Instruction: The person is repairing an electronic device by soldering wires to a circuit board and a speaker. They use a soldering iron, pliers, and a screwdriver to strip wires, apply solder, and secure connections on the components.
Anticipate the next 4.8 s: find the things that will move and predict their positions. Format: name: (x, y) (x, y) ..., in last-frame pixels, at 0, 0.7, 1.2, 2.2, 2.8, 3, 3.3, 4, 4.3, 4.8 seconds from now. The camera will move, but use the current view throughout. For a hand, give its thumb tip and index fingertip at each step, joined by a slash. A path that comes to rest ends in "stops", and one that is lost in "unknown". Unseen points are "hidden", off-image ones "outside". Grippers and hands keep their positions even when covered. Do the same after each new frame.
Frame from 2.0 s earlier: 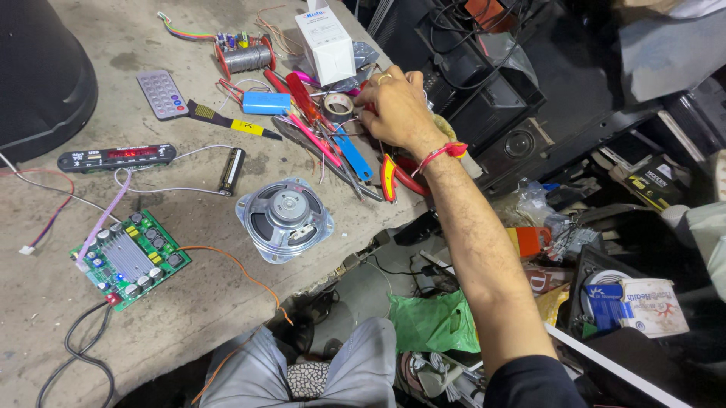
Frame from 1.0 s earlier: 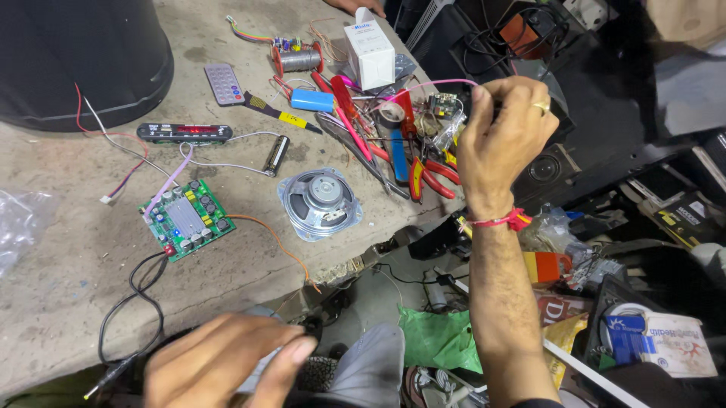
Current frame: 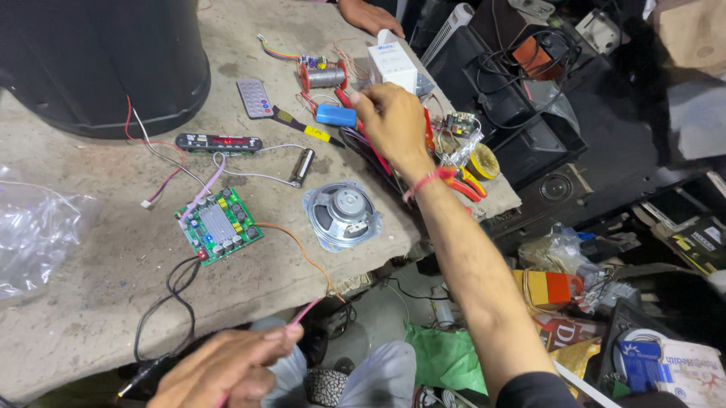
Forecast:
short pink wire: (301, 317) (285, 342) (297, 360) (354, 340) hidden hidden hidden hidden hidden hidden
yellow soldering iron: (498, 254) (498, 254) (498, 254) (498, 254) (498, 254) (495, 243) (512, 254) (582, 328) (592, 307) (530, 267)
short white wire: hidden (360, 79) (407, 137) (413, 145) stops
left hand: (271, 358)/(269, 331) (292, 375)/(300, 348) (327, 349)/(314, 304) (366, 377)/(337, 322) (383, 257)/(381, 244) (468, 187)/(468, 183) (483, 156)/(486, 154) (476, 140)/(475, 135) (382, 197)/(374, 187) (348, 237)/(350, 227)
right hand: (354, 97)/(361, 103) (369, 81)/(371, 90) (437, 149)/(446, 133) (377, 326)/(371, 317) (492, 261)/(471, 260) (505, 249)/(491, 246) (514, 259)/(500, 254) (595, 338)/(574, 341) (600, 321)/(585, 320) (554, 276)/(549, 266)

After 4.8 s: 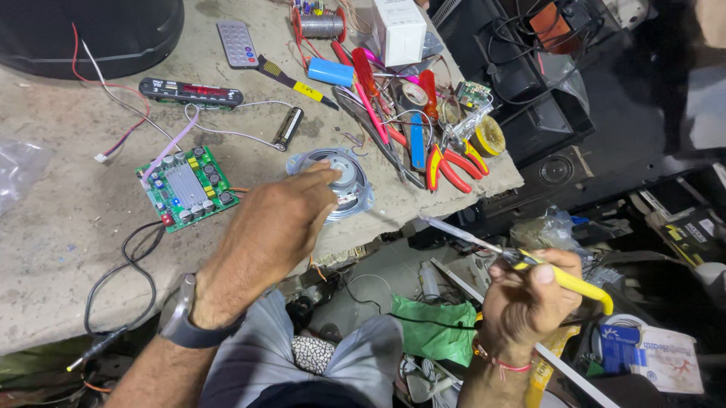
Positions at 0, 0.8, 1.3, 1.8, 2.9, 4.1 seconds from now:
yellow soldering iron: (528, 261) (455, 223) (451, 228) (430, 252) (579, 263) (487, 234)
left hand: (330, 208)/(333, 198) (317, 219)/(324, 204) (313, 222)/(323, 205) (310, 227)/(319, 211) (320, 225)/(328, 201) (335, 223)/(334, 212)
right hand: (550, 268)/(546, 257) (454, 229)/(463, 221) (447, 234)/(459, 225) (419, 267)/(432, 246) (600, 271)/(584, 264) (442, 270)/(449, 271)

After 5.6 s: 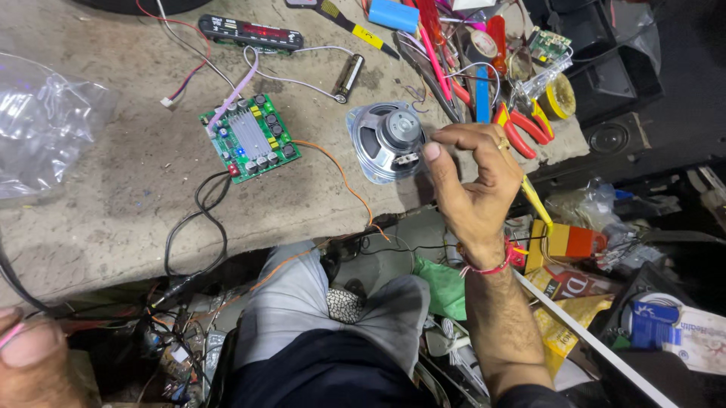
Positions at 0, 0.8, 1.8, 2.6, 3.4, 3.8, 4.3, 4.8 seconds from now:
short pink wire: (11, 334) (240, 325) (116, 229) (90, 215) (262, 52) outside outside outside
long red-handled screwdriver: (437, 34) (437, 34) (368, 11) (397, 64) (349, 46) outside outside (332, 9)
left hand: (119, 297)/(98, 282) (245, 274)/(243, 245) (144, 153)/(145, 135) (113, 142)/(116, 125) outside outside outside outside
right hand: (430, 148)/(440, 142) (388, 105)/(395, 105) (295, 92)/(310, 72) (309, 114)/(318, 102) (296, 115)/(314, 115) (299, 118)/(301, 113) (301, 93)/(303, 75) (280, 100)/(288, 81)

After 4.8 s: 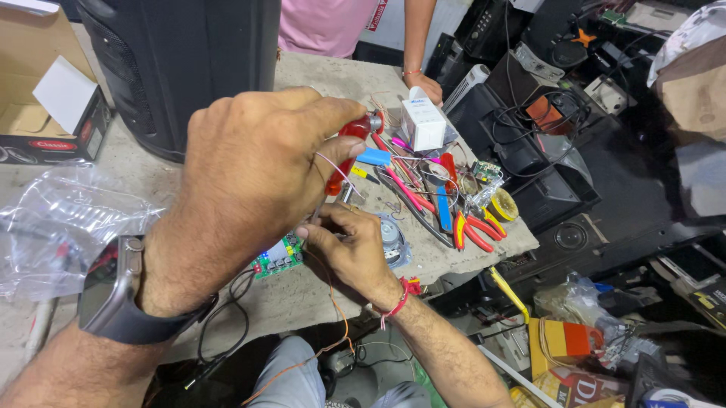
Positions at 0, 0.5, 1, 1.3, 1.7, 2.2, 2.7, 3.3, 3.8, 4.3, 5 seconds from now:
short pink wire: (338, 172) (289, 202) (251, 266) (245, 274) (259, 296) (286, 290) (210, 288) (236, 298) (201, 226) (186, 231) (179, 229)
long red-handled screwdriver: (338, 176) (337, 158) (339, 162) (331, 165) (373, 173) (310, 220) (394, 273) (294, 196) (308, 209) (303, 211) (295, 211)
green amplifier circuit board: (276, 255) (276, 255) (276, 255) (262, 251) (271, 250) (276, 246) (266, 262) (274, 255) (264, 246) (251, 241) (242, 242)
long orange wire: (346, 333) (346, 333) (346, 333) (346, 333) (346, 333) (341, 339) (273, 404) stops
black power cable with barrel plug: (234, 299) (234, 299) (234, 299) (234, 299) (234, 299) (234, 299) (234, 299) (237, 329) (197, 306) (180, 296) (173, 294)
left hand: (358, 142)/(356, 106) (325, 167)/(320, 124) (280, 230)/(271, 195) (244, 255)/(256, 231) (257, 279)/(260, 263) (257, 278)/(254, 276) (229, 275)/(210, 270) (237, 302)/(221, 292) (210, 235)/(196, 222) (192, 240)/(180, 231) (184, 235)/(170, 225)
right hand: (300, 230)/(307, 217) (299, 223)/(307, 205) (307, 222)/(310, 188) (298, 217)/(304, 199) (351, 226)/(345, 211) (321, 255)/(324, 240) (375, 319)/(390, 290) (301, 233)/(294, 202) (311, 240)/(310, 217) (309, 243)/(306, 220) (302, 237)/(298, 214)

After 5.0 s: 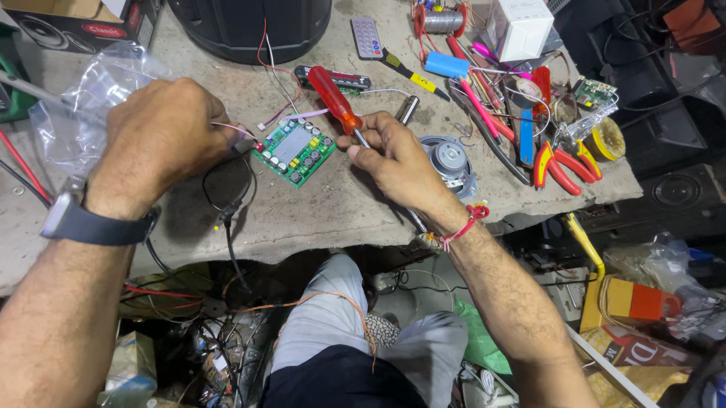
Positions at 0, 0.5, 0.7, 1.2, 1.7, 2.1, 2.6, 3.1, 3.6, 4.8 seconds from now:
short pink wire: (233, 127) (291, 198) (324, 238) (350, 244) (363, 237) (357, 239) (353, 248) (340, 225) (306, 208) (294, 196)
long red-handled screwdriver: (349, 120) (439, 121) (474, 123) (462, 134) (462, 134) (462, 134) (462, 134) (462, 134) (466, 135) (362, 70)
green amplifier circuit board: (294, 147) (277, 153) (277, 153) (277, 153) (277, 153) (277, 153) (277, 153) (277, 153) (277, 153) (263, 148)
left hand: (237, 133)/(225, 122) (276, 206)/(267, 208) (317, 255)/(323, 235) (354, 254)/(358, 250) (355, 256)/(368, 269) (349, 253)/(357, 267) (351, 255)/(353, 281) (331, 250)/(322, 243) (306, 222)/(296, 220) (297, 214)/(286, 224)
right hand: (355, 148)/(352, 124) (443, 158)/(460, 125) (479, 159)/(493, 130) (470, 167)/(475, 156) (374, 240)/(373, 221) (364, 247)/(365, 237) (362, 249)/(363, 240) (356, 221)/(357, 179) (478, 156)/(496, 155) (315, 112)/(326, 93)

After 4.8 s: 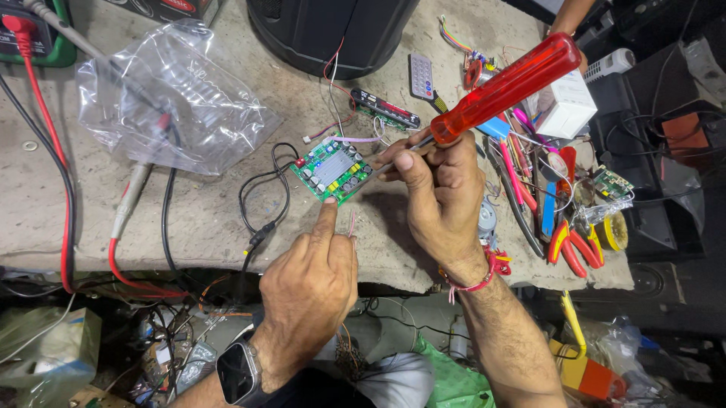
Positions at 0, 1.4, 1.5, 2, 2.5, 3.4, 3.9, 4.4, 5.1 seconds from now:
short pink wire: (351, 224) (356, 230) (355, 226) (366, 237) (370, 247) (382, 293) (379, 292) (383, 299) (380, 302)
long red-handled screwdriver: (454, 122) (416, 130) (443, 118) (506, 159) (485, 173) stops
green amplifier circuit board: (334, 170) (335, 173) (336, 173) (336, 177) (336, 177) (360, 188) (359, 184) stops
left hand: (349, 243)/(336, 252) (355, 247)/(340, 249) (354, 247)/(338, 251) (365, 257)/(355, 250) (373, 275)/(366, 257) (339, 218)/(337, 203) (340, 213)/(327, 200) (345, 221)/(330, 165) (350, 211)/(331, 131)
right hand: (405, 154)/(419, 137) (376, 178)/(371, 155) (398, 164)/(393, 142) (517, 190)/(528, 182) (374, 228)/(367, 224) (369, 217)/(368, 218) (366, 218)/(367, 217) (365, 219)/(371, 218) (367, 216)/(373, 215)

